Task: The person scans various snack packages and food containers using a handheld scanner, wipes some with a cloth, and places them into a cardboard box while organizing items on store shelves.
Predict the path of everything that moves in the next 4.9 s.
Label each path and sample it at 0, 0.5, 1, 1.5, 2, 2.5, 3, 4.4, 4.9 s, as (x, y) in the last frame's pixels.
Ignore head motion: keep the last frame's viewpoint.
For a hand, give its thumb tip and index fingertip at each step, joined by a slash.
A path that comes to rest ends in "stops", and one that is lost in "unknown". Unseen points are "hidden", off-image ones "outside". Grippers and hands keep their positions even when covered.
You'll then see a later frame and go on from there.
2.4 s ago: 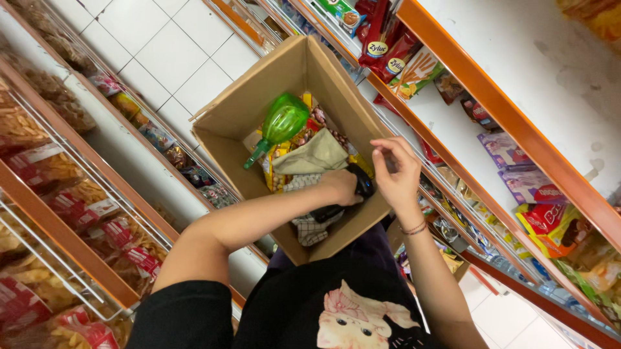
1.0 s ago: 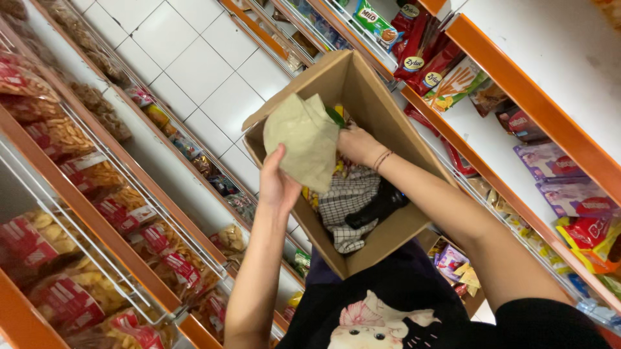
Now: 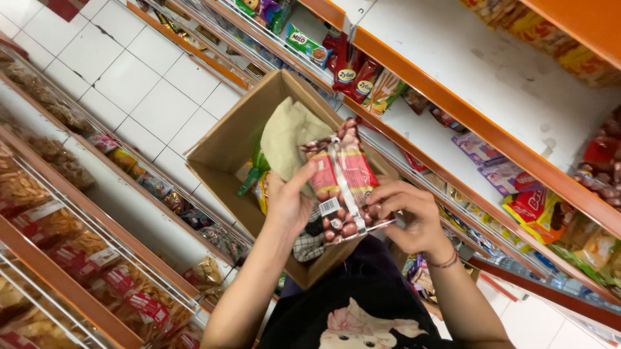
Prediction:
pale green cloth: (291, 138) (490, 216) outside outside outside outside outside (285, 184) (289, 184)
Golden City chocolate balls bag: (344, 182) (412, 223) (479, 232) (559, 242) (534, 226) (485, 223) (445, 185) (391, 176) (394, 180)
left hand: (312, 164)/(307, 142) (397, 208)/(404, 176) (507, 277)/(549, 237) (514, 310)/(560, 292) (425, 263)/(436, 232) (474, 270)/(458, 245) (439, 262)/(472, 231) (315, 212)/(327, 178) (316, 208)/(318, 191)
right hand: (383, 221)/(386, 215) (440, 195)/(423, 180) (534, 237)/(502, 210) (615, 245)/(569, 210) outside/(579, 190) (543, 204)/(514, 173) (485, 174)/(450, 162) (410, 163)/(400, 159) (413, 167)/(406, 167)

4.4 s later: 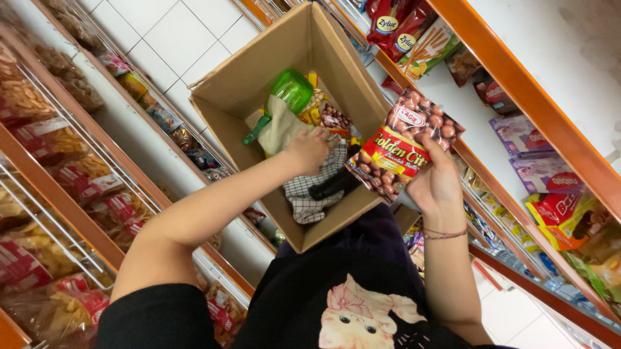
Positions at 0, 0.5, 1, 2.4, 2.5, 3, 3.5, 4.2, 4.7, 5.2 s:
black handheld barcode scanner: (342, 176) (342, 176) (342, 176) (342, 176) (342, 176) (342, 176) (342, 176) (342, 176) (342, 176) (356, 163)
white checkered cloth: (312, 189) (310, 186) (311, 125) (325, 161) (311, 157) (354, 172) (377, 162) (352, 168) (296, 132) (308, 144)
Golden City chocolate balls bag: (403, 147) (404, 152) (422, 149) (424, 139) (423, 144) (404, 143) (404, 125) (423, 132) (447, 134) (437, 151)
left hand: (316, 172)/(335, 140) (318, 168)/(323, 151) (304, 136)/(303, 119) (313, 187)/(329, 160) (304, 176)/(305, 135) (362, 205)/(350, 169) (365, 207)/(403, 185) (336, 194)/(363, 180) (319, 153)/(334, 136) (342, 192)/(339, 165)
right hand: (427, 136)/(417, 130) (428, 142)/(421, 141) (442, 139)/(436, 125) (497, 140)/(458, 96) (491, 142)/(455, 103) (394, 152)/(412, 103) (428, 148)/(399, 126) (484, 122)/(447, 91) (446, 151)/(465, 119) (433, 159)/(444, 132)

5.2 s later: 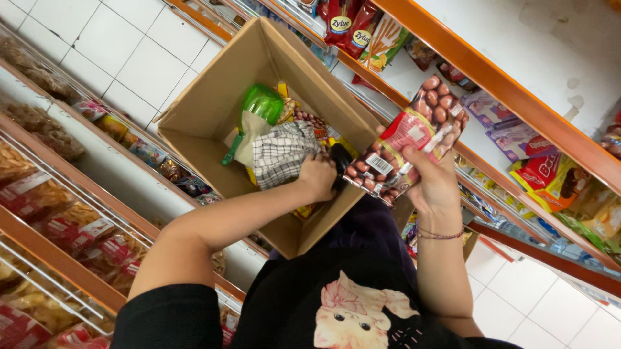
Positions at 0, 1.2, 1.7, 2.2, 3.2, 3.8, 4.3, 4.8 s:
black handheld barcode scanner: (340, 163) (363, 204) (368, 212) (444, 191) outside outside outside outside
Golden City chocolate balls bag: (408, 141) (433, 132) (444, 145) (583, 207) outside outside outside outside
left hand: (332, 194)/(325, 168) (354, 232)/(353, 204) (365, 238)/(362, 195) (427, 242)/(435, 202) outside outside outside (583, 268)/(598, 247)
right hand: (405, 149)/(411, 120) (419, 136)/(434, 114) (421, 149)/(439, 124) (535, 234)/(546, 171) outside outside outside outside

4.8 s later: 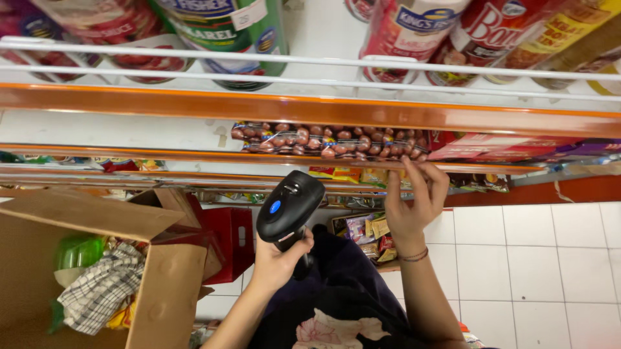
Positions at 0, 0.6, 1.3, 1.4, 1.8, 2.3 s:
black handheld barcode scanner: (290, 207) (89, 302) (36, 334) (36, 335) (40, 334) (52, 325)
Golden City chocolate balls bag: (376, 142) (330, 162) hidden hidden hidden hidden
left hand: (311, 241)/(306, 220) (130, 300)/(115, 295) (69, 328)/(61, 328) (70, 326)/(64, 326) (72, 327)/(61, 327) (81, 322)/(71, 320)
right hand: (397, 172)/(406, 159) (222, 226)/(216, 230) (132, 315)/(146, 301) (152, 319)/(161, 307) (163, 290)/(161, 286) (173, 288)/(167, 287)

